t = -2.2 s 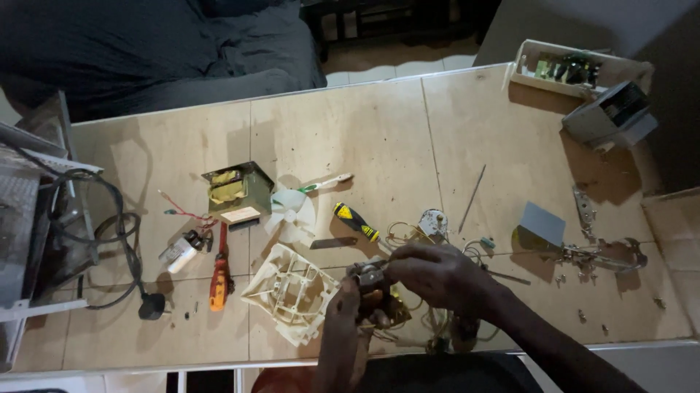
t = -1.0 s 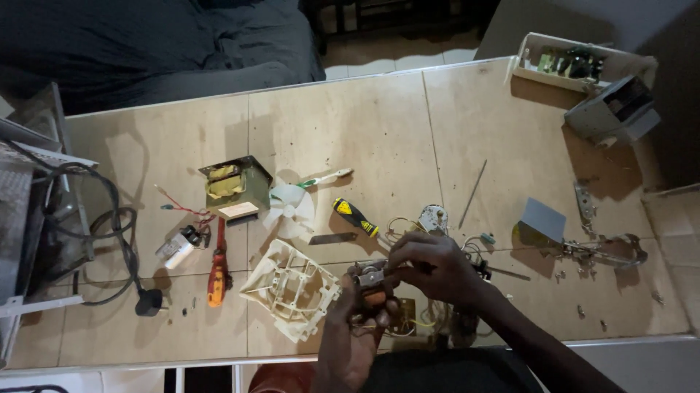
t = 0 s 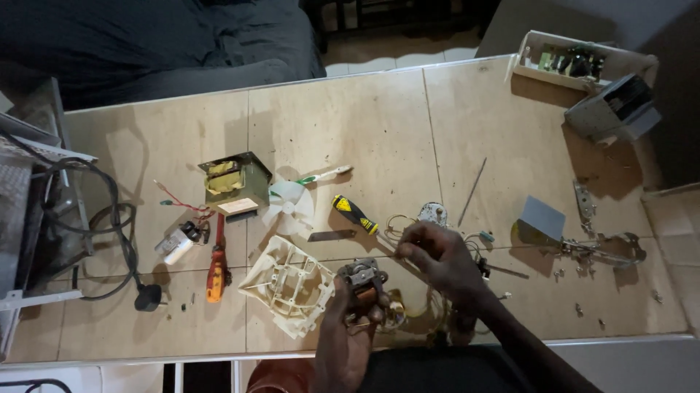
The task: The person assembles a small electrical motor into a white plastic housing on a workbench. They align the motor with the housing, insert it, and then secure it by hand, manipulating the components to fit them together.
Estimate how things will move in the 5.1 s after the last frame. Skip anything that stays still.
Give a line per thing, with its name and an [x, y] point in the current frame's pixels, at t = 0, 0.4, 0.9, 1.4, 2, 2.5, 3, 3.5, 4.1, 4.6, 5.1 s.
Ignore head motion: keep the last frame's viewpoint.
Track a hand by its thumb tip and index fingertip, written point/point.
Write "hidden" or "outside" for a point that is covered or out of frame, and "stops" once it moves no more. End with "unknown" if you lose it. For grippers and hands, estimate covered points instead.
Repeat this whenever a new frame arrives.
small motor body with copper coil: [362, 285] [371, 281] [366, 280] [366, 286] [372, 289] [365, 287] [375, 289] [377, 297] [374, 300] [368, 301] [374, 304]
small silver metal bracket: [361, 276] [374, 275] [371, 272] [372, 282] [364, 290] [358, 286] [367, 288] [379, 295] [357, 288] [344, 281] [341, 279]
metal rotor with shaft and end bracket: hidden hidden hidden hidden [384, 288] [385, 284] [394, 289] [394, 291] [392, 296] [398, 303] [392, 295]
left hand: [338, 278]/[379, 278] [355, 278]/[379, 275] [373, 288]/[362, 262] [382, 305]/[359, 263] [381, 312]/[362, 267] [372, 306]/[355, 267] [383, 308]/[366, 267] [374, 302]/[368, 279] [357, 293]/[354, 285] [352, 286]/[346, 288] [350, 280]/[361, 286]
right hand: [399, 250]/[400, 249] [401, 242]/[385, 271] [401, 202]/[391, 199] [397, 208]/[383, 192] [388, 289]/[378, 286] [387, 286]/[379, 291] [398, 292]/[386, 284] [393, 294]/[385, 292] [389, 301]/[381, 300] [374, 322]/[378, 308] [391, 304]/[390, 299]

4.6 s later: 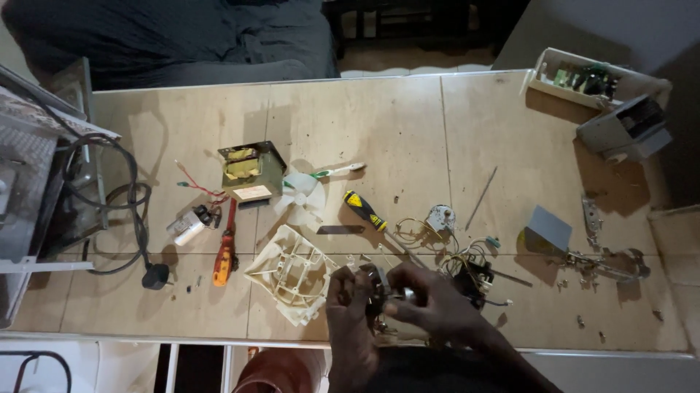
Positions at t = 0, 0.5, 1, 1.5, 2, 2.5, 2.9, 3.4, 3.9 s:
small motor body with copper coil: [377, 289] [384, 291] [385, 286] [389, 289] [398, 290] [388, 287] [384, 289] [387, 278] [387, 279]
small silver metal bracket: [354, 269] [352, 265] [349, 266] [368, 261] [386, 255] [410, 215] [422, 191] stops
metal rotor with shaft and end bracket: [407, 293] [403, 283] [417, 278] [420, 270] hidden hidden hidden [419, 246] [398, 270]
left hand: [363, 274]/[356, 275] [362, 266]/[372, 274] [362, 262]/[373, 259] [366, 261]/[376, 261] [383, 273]/[386, 254] [379, 273]/[373, 261] [383, 285]/[371, 262] [389, 288]/[375, 257] [394, 299]/[383, 257]
right hand: [383, 308]/[387, 297] [402, 290]/[400, 288] [417, 299]/[413, 261] [422, 285]/[419, 262] [420, 245]/[408, 250] [410, 207]/[412, 223] [412, 174]/[430, 189] [422, 263]/[418, 240] [393, 284]/[388, 257]

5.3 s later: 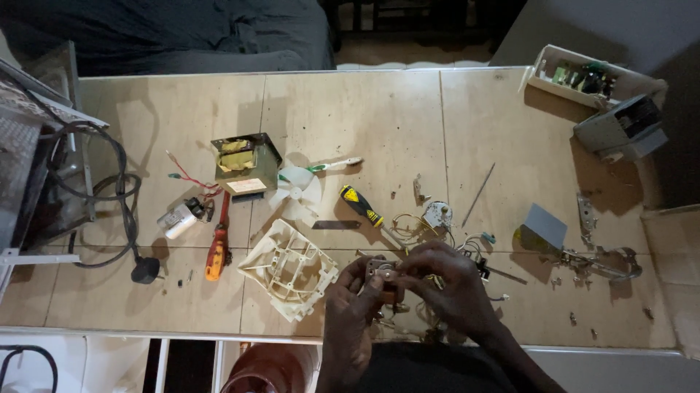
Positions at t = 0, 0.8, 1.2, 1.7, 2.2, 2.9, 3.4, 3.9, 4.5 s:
small motor body with copper coil: [384, 281] [382, 271] [374, 284] [382, 286] [384, 281] [384, 289] [381, 292] [378, 294] [368, 295]
white plastic housing: [289, 269] [289, 269] [289, 269] [289, 269] [289, 269] [289, 269] [289, 269] [269, 269] [375, 294]
metal rotor with shaft and end bracket: [388, 276] [380, 268] [363, 282] [376, 282] [378, 275] [381, 283] [376, 288] [372, 291] hidden
left hand: [380, 277]/[374, 261] [371, 273]/[388, 272] [358, 284]/[362, 268] [373, 281]/[376, 266] [363, 276]/[369, 265] [376, 296]/[377, 270] [369, 314]/[381, 311] [379, 367]/[383, 365] [359, 303]/[359, 281]
right hand: [397, 282]/[400, 269] [380, 293]/[379, 280] [411, 293]/[405, 285] [393, 276]/[382, 268] [393, 269]/[382, 268] [397, 281]/[390, 276] [335, 306]/[326, 285] [292, 315]/[277, 281] [401, 298]/[387, 273]

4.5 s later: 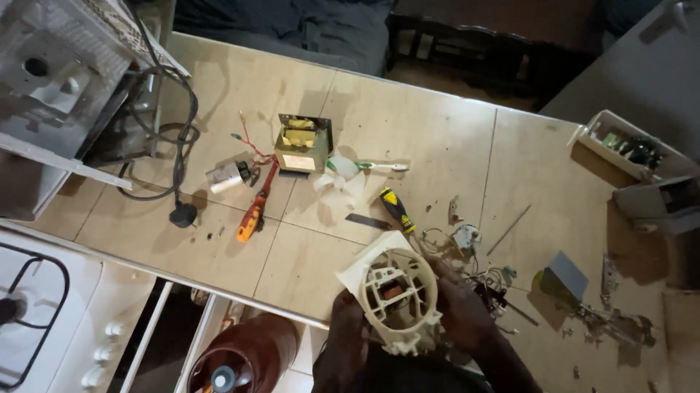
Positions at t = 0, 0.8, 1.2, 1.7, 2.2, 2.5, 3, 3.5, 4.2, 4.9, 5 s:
small motor body with copper coil: [392, 288] [398, 295] [398, 294] [401, 294] [401, 293] [397, 284] [401, 285] [400, 282] [409, 275] [403, 282] [402, 282]
white plastic housing: [394, 291] [396, 286] [397, 286] [398, 286] [401, 285] [403, 287] [404, 279] [404, 274] [408, 274] [429, 268] [428, 268]
left hand: [383, 292]/[385, 273] [385, 285]/[400, 270] [369, 292]/[384, 286] [379, 290]/[387, 294] [379, 287]/[391, 277] [387, 290]/[393, 279] [387, 288]/[390, 272] [384, 283]/[395, 266] [392, 275]/[399, 272] [401, 283]/[395, 265] [399, 283]/[394, 265]
right hand: [420, 301]/[412, 273] [422, 290]/[415, 262] [426, 291]/[418, 264] [425, 292]/[417, 268] [441, 268]/[416, 254] [442, 267]/[417, 257] [422, 292]/[424, 251] [418, 290]/[415, 253] [429, 256]/[413, 252] [436, 258]/[426, 229] [431, 257]/[419, 230]

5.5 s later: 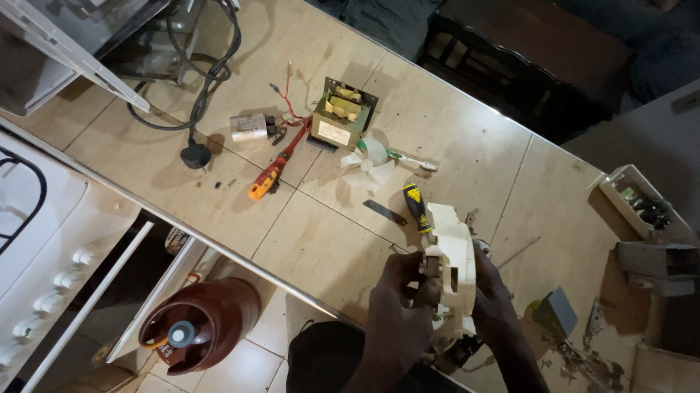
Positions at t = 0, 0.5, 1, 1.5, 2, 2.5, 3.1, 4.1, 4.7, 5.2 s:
small motor body with copper coil: [430, 277] [432, 270] [433, 267] [430, 268] [429, 268] [436, 269] [435, 277] [430, 277] [422, 277] [401, 274]
white plastic housing: [452, 270] [429, 261] [432, 256] [428, 257] [427, 256] [434, 257] [434, 266] [430, 268] [422, 266] [401, 266]
metal rotor with shaft and end bracket: hidden [432, 263] [433, 258] [431, 261] [429, 260] [437, 262] [436, 268] [432, 270] [423, 269] [402, 267]
left hand: [434, 280]/[429, 257] [459, 297]/[430, 249] [427, 277]/[431, 255] [429, 270]/[431, 261] [423, 271]/[422, 258] [429, 273]/[431, 256] [426, 277]/[420, 259] [422, 277]/[415, 254] [414, 276]/[407, 261] [393, 273]/[383, 265]
right hand: [457, 272]/[461, 235] [464, 272]/[467, 232] [472, 261]/[439, 248] [458, 272]/[434, 251] [459, 269]/[430, 260] [459, 271]/[442, 253] [464, 268]/[442, 262] [454, 275]/[439, 256] [445, 280]/[439, 251] [479, 218]/[489, 216]

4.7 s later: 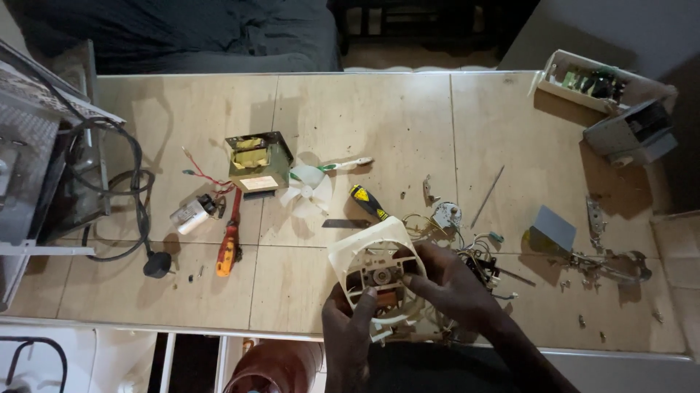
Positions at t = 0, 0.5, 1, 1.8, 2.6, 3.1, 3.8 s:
small silver metal bracket: [428, 190] [430, 185] [436, 179] [384, 272] [380, 275] stops
left hand: [374, 288]/[369, 272] [362, 289]/[355, 283] [363, 289]/[359, 278] [367, 286]/[365, 276] stops
right hand: [401, 280]/[390, 251] [427, 190]/[438, 182] [440, 181]/[437, 186] [404, 268]/[392, 267] [390, 262]/[383, 266] [397, 289]/[387, 271] [387, 282]/[383, 268]

